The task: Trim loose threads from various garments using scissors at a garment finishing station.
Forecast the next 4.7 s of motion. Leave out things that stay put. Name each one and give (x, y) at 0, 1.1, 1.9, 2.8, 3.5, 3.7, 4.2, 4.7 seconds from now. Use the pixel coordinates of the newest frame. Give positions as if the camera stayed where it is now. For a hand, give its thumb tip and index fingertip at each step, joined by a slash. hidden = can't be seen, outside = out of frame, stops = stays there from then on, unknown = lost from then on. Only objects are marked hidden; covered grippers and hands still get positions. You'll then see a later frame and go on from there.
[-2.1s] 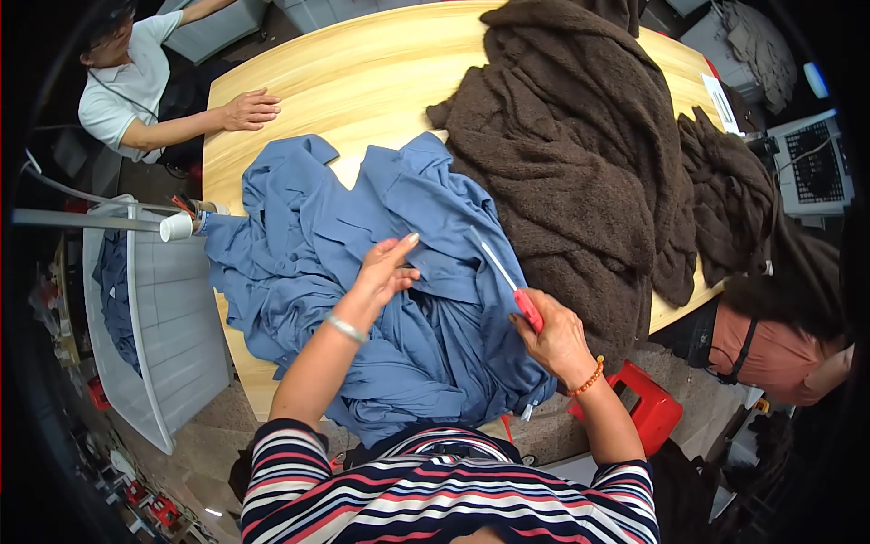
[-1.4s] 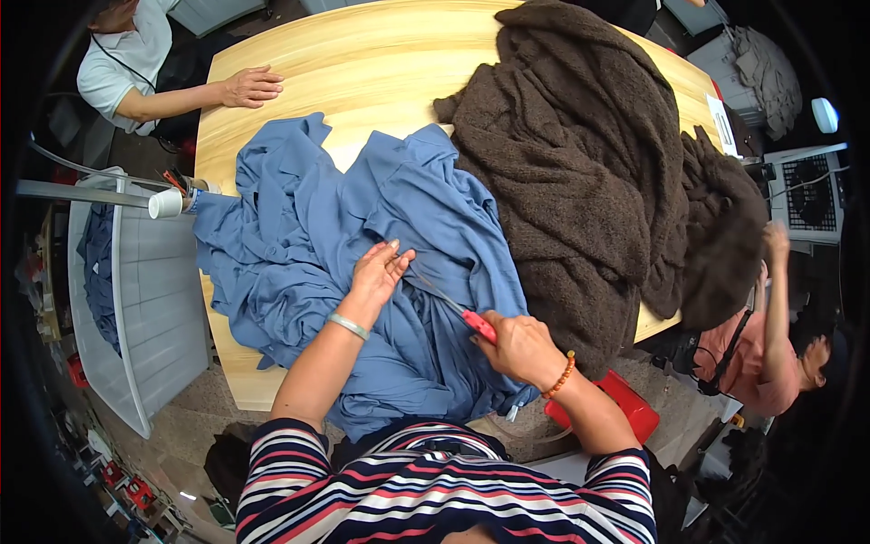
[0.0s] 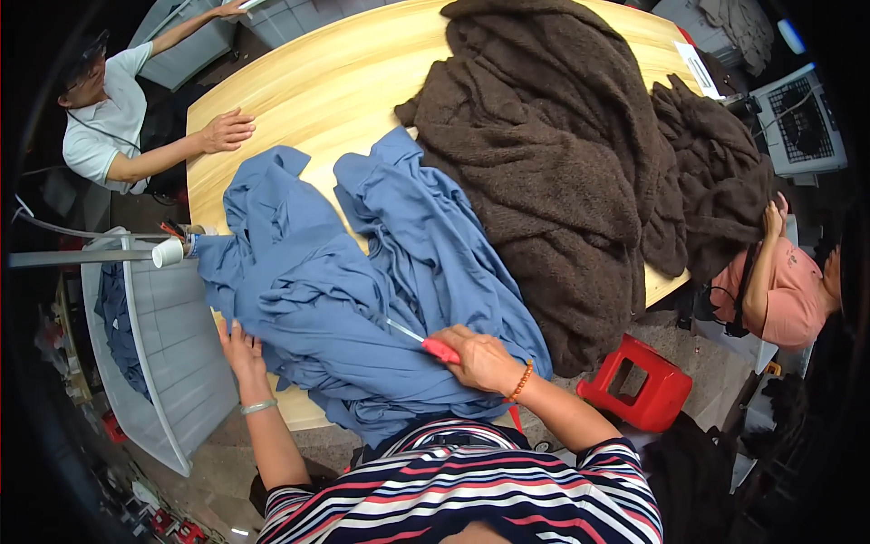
blue button-up shirt: (374, 306) (391, 287) (395, 292) (409, 301) (412, 288) (415, 293) (408, 290) (401, 290)
red air blow gun: (438, 350) (475, 283) (417, 373) (448, 280) (517, 211) (504, 222) (493, 312) (465, 307)
left hand: (230, 314)/(224, 314) (344, 211)/(351, 171) (334, 241)/(324, 219) (443, 284)/(450, 249) (392, 301)/(383, 287) (411, 271)/(390, 245) (384, 242)/(384, 237) (386, 242)/(385, 241)
right hand: (445, 358)/(435, 337) (475, 300)/(482, 272) (434, 377)/(415, 349) (447, 292)/(467, 287) (507, 230)/(517, 212) (493, 236)/(506, 214) (490, 322)/(492, 298) (459, 312)/(474, 306)

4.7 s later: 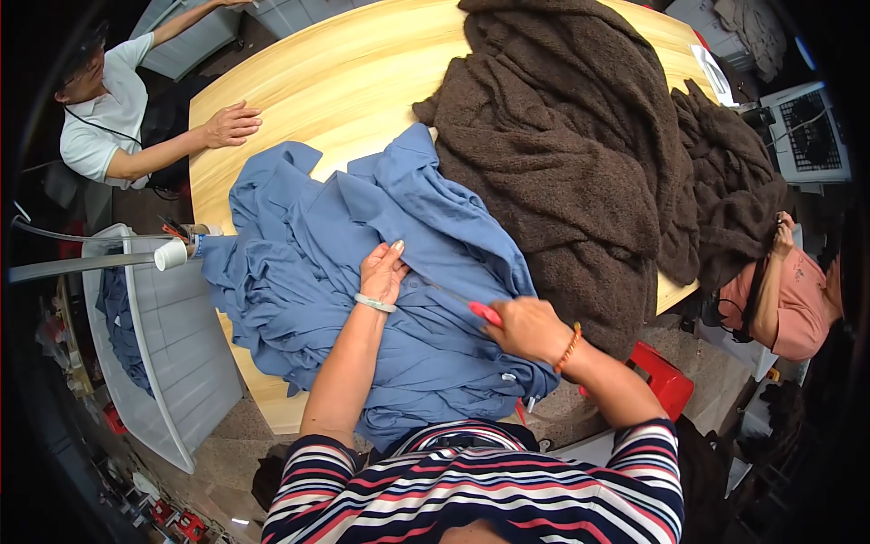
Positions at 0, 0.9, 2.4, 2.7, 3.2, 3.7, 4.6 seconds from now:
blue button-up shirt: (415, 292) (383, 298) (388, 288) (398, 285) (407, 306) (420, 307) (415, 298)
red air blow gun: (484, 313) (382, 377) (438, 352) (479, 300) (503, 312) stops
left hand: (399, 242)/(399, 241) (261, 362)/(263, 365) (309, 219)/(308, 221) (331, 217)/(321, 205) (427, 284)/(434, 250) (424, 282)/(436, 252) (422, 234)/(409, 228)
right hand: (478, 319)/(493, 312) (404, 378)/(391, 359) (458, 357)/(438, 332) (475, 317)/(470, 289) (497, 322)/(505, 310) (497, 322)/(511, 314) (509, 322)/(508, 307)

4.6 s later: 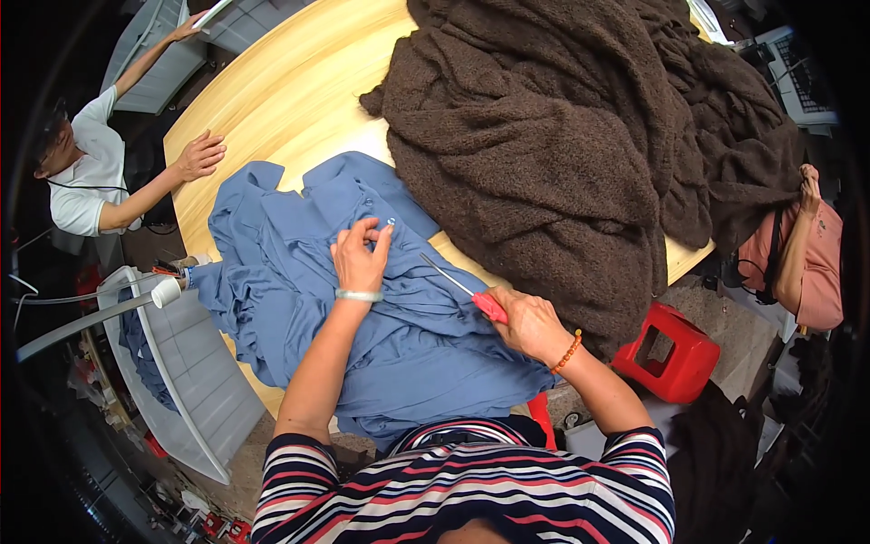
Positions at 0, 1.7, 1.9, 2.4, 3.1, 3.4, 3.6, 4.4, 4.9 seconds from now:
blue button-up shirt: (397, 299) (369, 276) (372, 270) (381, 261) (381, 257) (384, 268) (379, 277) (404, 287) (402, 296)
red air blow gun: (488, 306) (448, 169) (446, 169) (431, 184) stops
orange thread snips: (166, 269) (166, 269) (166, 269) (166, 269) (181, 251) (192, 238) (321, 186) (430, 230) (406, 228)
left hand: (394, 233)/(382, 228) (417, 205)/(416, 210) (420, 205)/(417, 209) (435, 195)/(431, 201) (437, 194)/(437, 200) (431, 201)/(432, 206) (424, 206)/(423, 210) (392, 221)/(390, 221) (382, 219)/(382, 217)
right hand: (496, 316)/(493, 299) (462, 187)/(456, 139) (459, 185)/(452, 140) (183, 256)/(168, 245) (167, 271)/(171, 264) (216, 220)/(208, 216) (344, 177)/(348, 170) (435, 237)/(441, 216) (412, 243)/(422, 220)

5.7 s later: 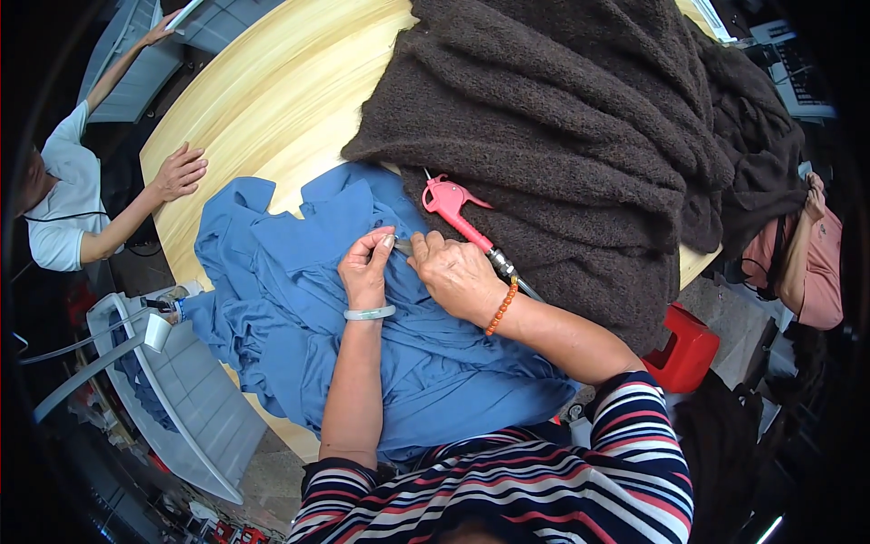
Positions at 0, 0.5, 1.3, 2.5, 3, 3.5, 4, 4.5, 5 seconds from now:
blue button-up shirt: (415, 320) (416, 321) (417, 321) (376, 320) (374, 331) (405, 318) (410, 323) (417, 333) (416, 326)
red air blow gun: (447, 201) (447, 201) (447, 201) (447, 201) (447, 201) (455, 200) (499, 243) (488, 306) (492, 393)
orange thread snips: (405, 246) (406, 247) (406, 245) (172, 297) (154, 313) stops
left hand: (388, 237)/(388, 233) (388, 237)/(389, 232) (391, 240)/(390, 234) (327, 369)/(297, 356) (310, 376)/(285, 363) (397, 231)/(384, 205) (378, 306)/(363, 302) (419, 315)/(409, 289) (417, 315)/(414, 316)
right hand: (416, 263)/(424, 240) (414, 262)/(422, 238) (415, 260)/(423, 239) (165, 298)/(166, 291) (172, 307)/(156, 301) (482, 253)/(482, 217) (524, 282)/(531, 247) (516, 319)/(496, 289) (522, 391)/(526, 380)

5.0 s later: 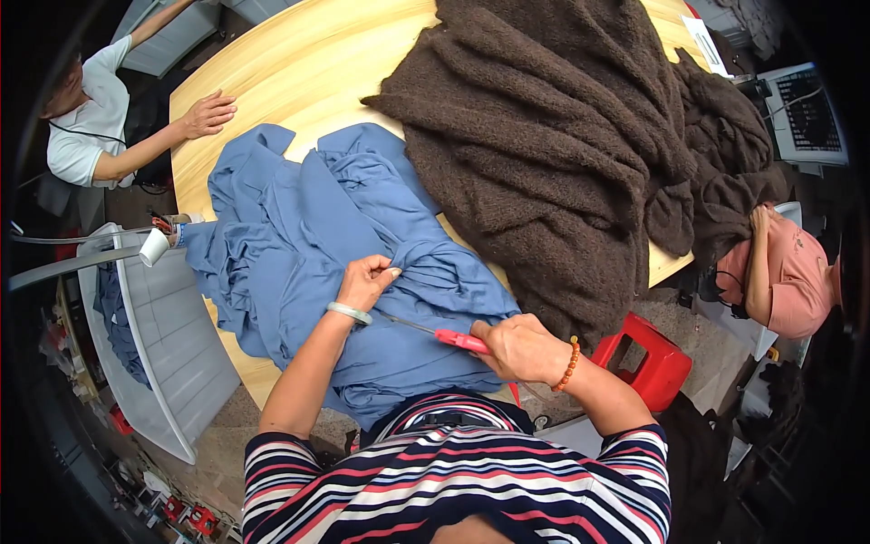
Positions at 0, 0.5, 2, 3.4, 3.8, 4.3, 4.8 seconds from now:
red air blow gun: (458, 340) (483, 302) (464, 287) (372, 383) (484, 292) (485, 277) (478, 286)
left hand: (397, 271)/(395, 272) (386, 305)/(375, 300) (379, 239)/(375, 240) (384, 235)/(379, 203) (402, 213)/(398, 194) (350, 183)/(366, 184) (402, 219)/(412, 223)
right hand: (487, 344)/(492, 334) (503, 317)/(501, 301) (477, 301)/(488, 288) (389, 369)/(369, 344) (507, 309)/(493, 267) (500, 293)/(489, 254) (499, 300)/(486, 268)

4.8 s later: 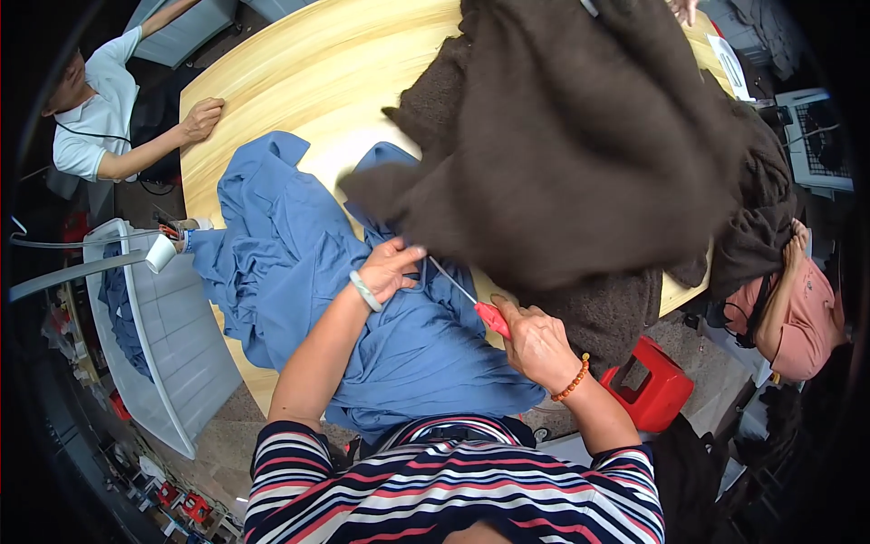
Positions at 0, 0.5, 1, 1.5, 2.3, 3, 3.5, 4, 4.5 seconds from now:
blue button-up shirt: (401, 320) (406, 321) (402, 321) (397, 313) (386, 300) (380, 311) (381, 309) (369, 304) (364, 308)
red air blow gun: (491, 317) (476, 293) (496, 285) (472, 295) (480, 309) (444, 325) (467, 332) (461, 316) (456, 290)
left hand: (417, 241)/(427, 245) (395, 244)/(391, 233) (376, 227)/(401, 220) (394, 171)/(416, 163) (358, 250)/(361, 238) (349, 238)/(361, 245) (343, 269)/(348, 237) (321, 239)/(328, 227) (304, 250)/(306, 248)
right hand: (511, 331)/(500, 299) (492, 305)/(484, 275) (503, 299)/(496, 268) (485, 307)/(483, 284) (490, 322)/(478, 296) (471, 334)/(466, 322) (488, 342)/(476, 321) (478, 326)/(469, 310) (461, 308)/(456, 286)

